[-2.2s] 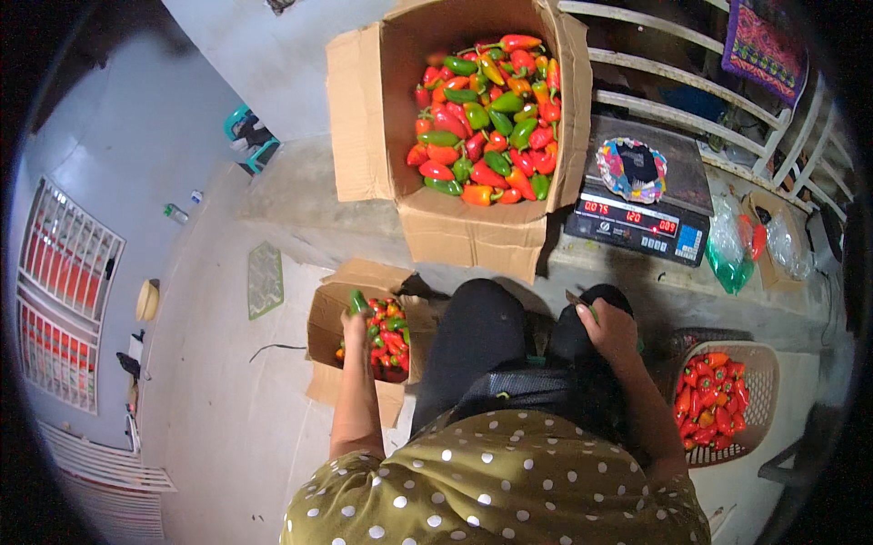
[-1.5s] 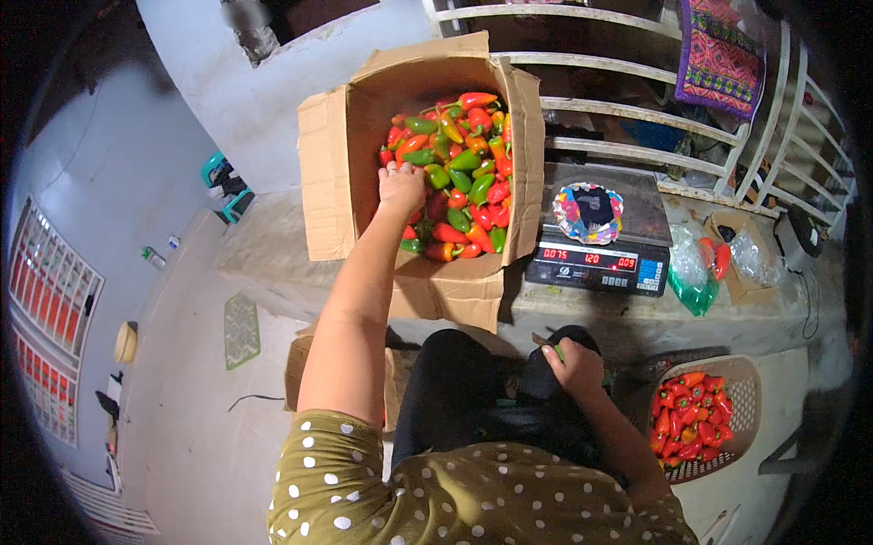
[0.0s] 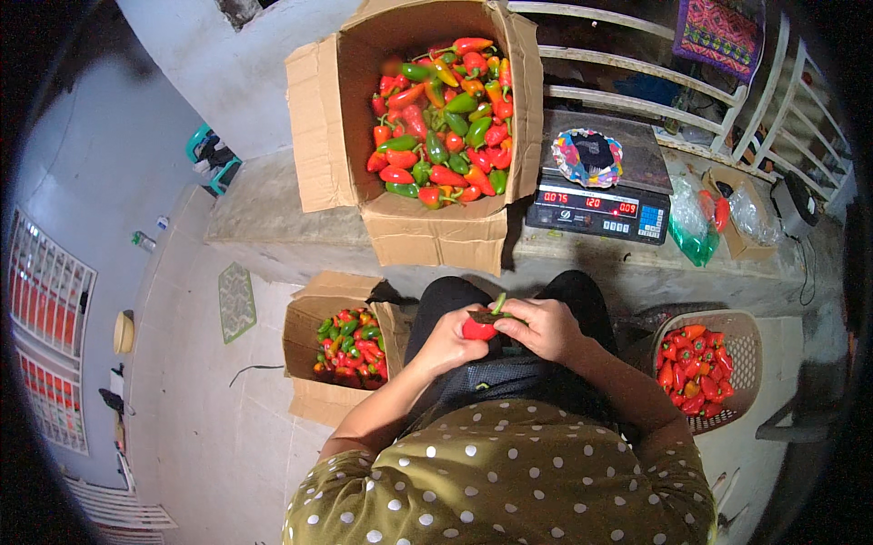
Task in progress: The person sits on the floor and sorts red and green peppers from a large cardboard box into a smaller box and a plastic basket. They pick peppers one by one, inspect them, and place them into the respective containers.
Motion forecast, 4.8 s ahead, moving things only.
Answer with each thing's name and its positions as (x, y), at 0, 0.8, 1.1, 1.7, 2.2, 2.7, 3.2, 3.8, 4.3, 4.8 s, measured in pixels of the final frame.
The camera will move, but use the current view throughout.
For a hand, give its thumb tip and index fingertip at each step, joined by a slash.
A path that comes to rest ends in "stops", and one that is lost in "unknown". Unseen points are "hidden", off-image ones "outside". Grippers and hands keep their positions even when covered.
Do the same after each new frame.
small green-handled knife: (494, 317) (554, 296) (553, 292) (554, 289) (558, 274) (508, 293) (554, 277) (558, 297) (559, 294) (503, 290)
olive-green pepper: hidden hidden hidden hidden (460, 231) (496, 293) (398, 292) hidden hidden hidden
dark green pepper: (435, 147) (435, 147) (435, 147) (435, 147) (435, 147) (435, 147) (435, 147) (435, 147) (421, 162) (481, 289)
left hand: (483, 348)/(486, 331) (429, 212)/(417, 186) (430, 187)/(428, 182) (482, 197)/(477, 178) (453, 220)/(472, 211) (507, 317)/(509, 290) (412, 295)/(408, 282) (414, 172)/(422, 144) (437, 172)/(417, 158) (493, 300)/(487, 278)
right hand: (505, 318)/(507, 302) (555, 303)/(567, 303) (558, 300)/(567, 300) (558, 298)/(567, 297) (558, 287)/(563, 287) (507, 305)/(527, 297) (558, 284)/(572, 290) (558, 303)/(576, 307) (560, 298)/(575, 306) (503, 302)/(513, 294)

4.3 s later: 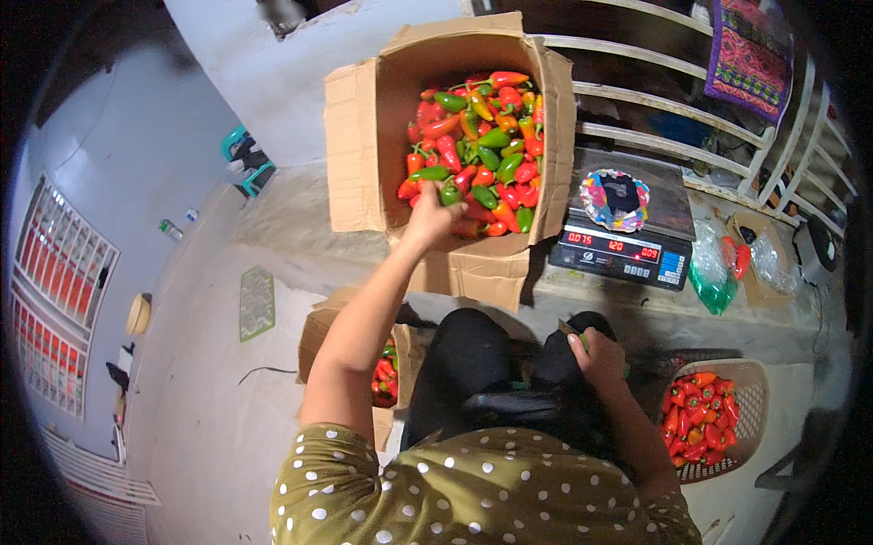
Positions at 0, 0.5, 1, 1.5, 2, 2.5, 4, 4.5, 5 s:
small green-handled knife: (573, 334) (517, 328) (565, 320) (564, 333) (570, 335) (570, 337) hidden (518, 324) (518, 335)
dark green pepper: (450, 195) (496, 325) (477, 357) hidden hidden hidden hidden hidden hidden
large red pepper with a green streak: (507, 79) (507, 79) (507, 79) (507, 79) (507, 79) (503, 94) (487, 305) (485, 327) (492, 348)
left hand: (465, 206)/(446, 189) (507, 336)/(504, 314) (499, 366)/(492, 342) (366, 324)/(333, 310) (501, 148)/(481, 109) (496, 106)/(491, 95) (494, 302)/(495, 280) (510, 332)/(509, 314) (516, 362)/(517, 346)
right hand: (573, 338)/(587, 347) (516, 340)/(526, 332) (567, 329)/(577, 333) (569, 342)/(583, 348) (569, 342)/(584, 349) (568, 343)/(583, 350) (578, 330)/(591, 335) (520, 330)/(539, 329) (517, 342)/(537, 337)

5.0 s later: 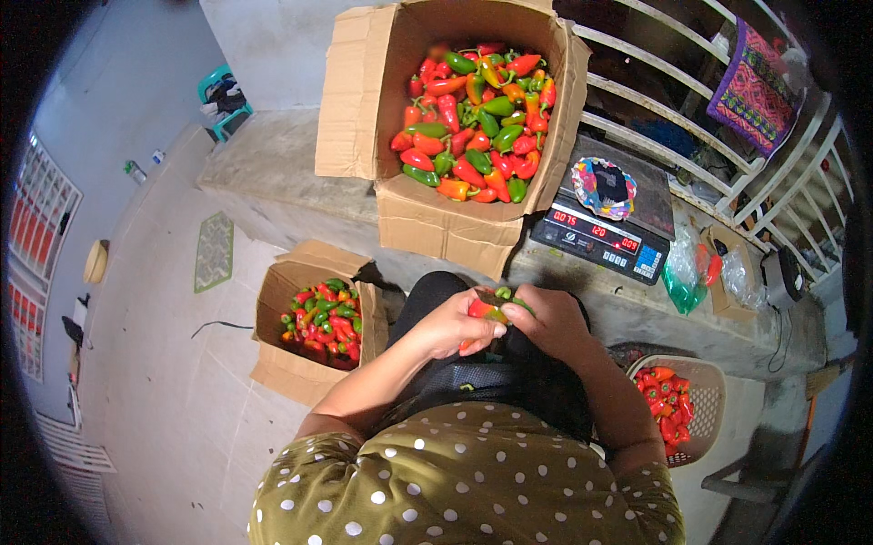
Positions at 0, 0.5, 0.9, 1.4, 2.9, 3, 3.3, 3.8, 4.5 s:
small green-handled knife: (505, 301) (520, 303) (531, 305) (529, 290) (537, 287) (537, 287) (534, 296) (575, 287) hidden
large red pepper with a green streak: (486, 311) (451, 307) (500, 289) (496, 295) (500, 295) (501, 294) (494, 298) (354, 276) hidden
left hand: (504, 329)/(503, 313) (437, 305)/(469, 294) (480, 280)/(493, 273) (469, 281)/(497, 289) (491, 309)/(479, 280) (493, 313)/(478, 280) (494, 320)/(478, 285) (358, 286)/(347, 279) (438, 153)/(428, 114)
right hand: (505, 308)/(522, 306) (567, 309)/(567, 311) (503, 301)/(508, 284) (511, 297)/(504, 297) (516, 295)/(514, 280) (513, 295)/(514, 280) (504, 303)/(510, 284) (554, 287)/(550, 292) (567, 311)/(577, 308)

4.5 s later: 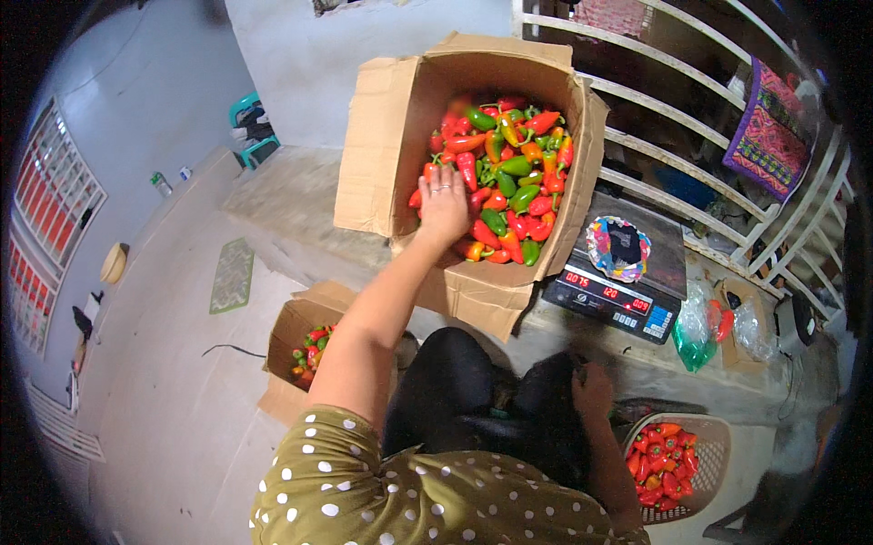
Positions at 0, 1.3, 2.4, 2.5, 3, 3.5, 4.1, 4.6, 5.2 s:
small green-handled knife: hidden (533, 348) (554, 371) (552, 369) (551, 362) (518, 355) (577, 353) (554, 373) (550, 360)
long green pepper: (454, 194) (454, 194) (454, 194) (454, 194) (487, 266) (511, 354) (401, 324) hidden hidden
left hand: (462, 211)/(455, 172) (527, 329)/(520, 312) (364, 302)/(344, 279) (430, 269)/(415, 239) (481, 257)/(490, 242) (514, 366)/(515, 352) (415, 330)/(406, 320) (443, 249)/(432, 219) (474, 269)/(487, 254)
right hand: (576, 375)/(586, 371) (529, 358)/(546, 356) (558, 378)/(570, 387) (555, 379)/(568, 387) (547, 372)/(558, 376) (516, 367)/(533, 364) (574, 363)/(582, 372) (552, 381)/(566, 388) (549, 372)/(558, 378)

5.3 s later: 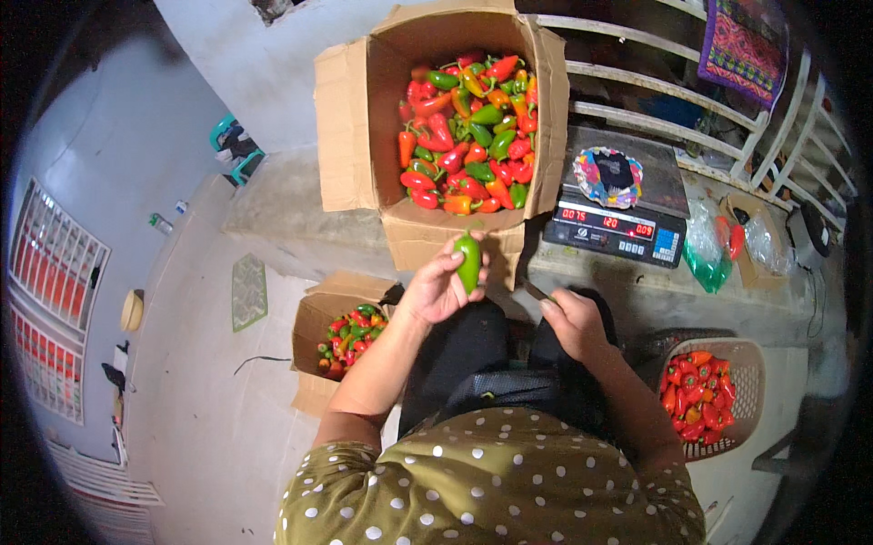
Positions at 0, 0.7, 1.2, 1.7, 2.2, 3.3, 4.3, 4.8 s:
small green-handled knife: (542, 296) (547, 292) (571, 315) (576, 310) (532, 305) (553, 304) (554, 286) (507, 317)
green pepper: (468, 263) (479, 340) hidden hidden hidden hidden hidden hidden
small red pepper: hidden hidden hidden hidden (484, 287) (376, 308) hidden hidden
long red pepper: (417, 180) (417, 180) (417, 180) (417, 180) (417, 180) (417, 180) (438, 189) (495, 301)
left hand: (458, 252)/(478, 234) (481, 357)/(492, 341) (366, 296)/(346, 280) (477, 183)/(464, 176) (489, 296)/(498, 283) (390, 307)/(384, 308) (425, 205)/(416, 192) (497, 311)/(497, 284)
right hand: (542, 306)/(552, 310) (545, 305)/(554, 304) (571, 322)/(588, 329) (579, 317)/(594, 324) (530, 318)/(545, 315) (557, 315)/(573, 322) (556, 297)/(558, 295) (506, 324)/(505, 283)

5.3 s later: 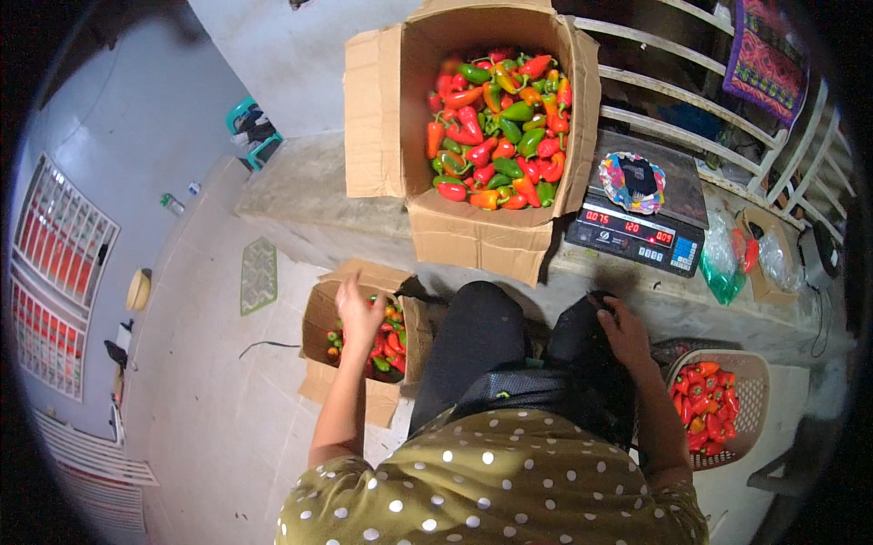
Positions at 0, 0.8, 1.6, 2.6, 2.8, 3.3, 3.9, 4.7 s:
small green-handled knife: (597, 305) (567, 296) (594, 291) (592, 309) (588, 301) (538, 302) (533, 321) (590, 298)
short red pepper: (453, 191) (497, 255) (465, 304) hidden hidden hidden hidden hidden
plump green pepper: (507, 168) (507, 168) (507, 168) (494, 188) (491, 192) (527, 306) (524, 313) (460, 304)
left hand: (380, 294)/(360, 272) (482, 227)/(510, 242) (447, 271)/(463, 293) (495, 166)/(492, 161) (466, 192)/(465, 191) (530, 323)/(537, 298) (534, 336)/(541, 313) (461, 315)/(456, 296)
right hand: (600, 313)/(606, 301) (566, 307)/(570, 292) (591, 303)/(601, 307) (592, 317)/(605, 322) (588, 310)/(597, 314) (537, 315)/(540, 282) (533, 331)/(537, 300) (592, 308)/(600, 294)

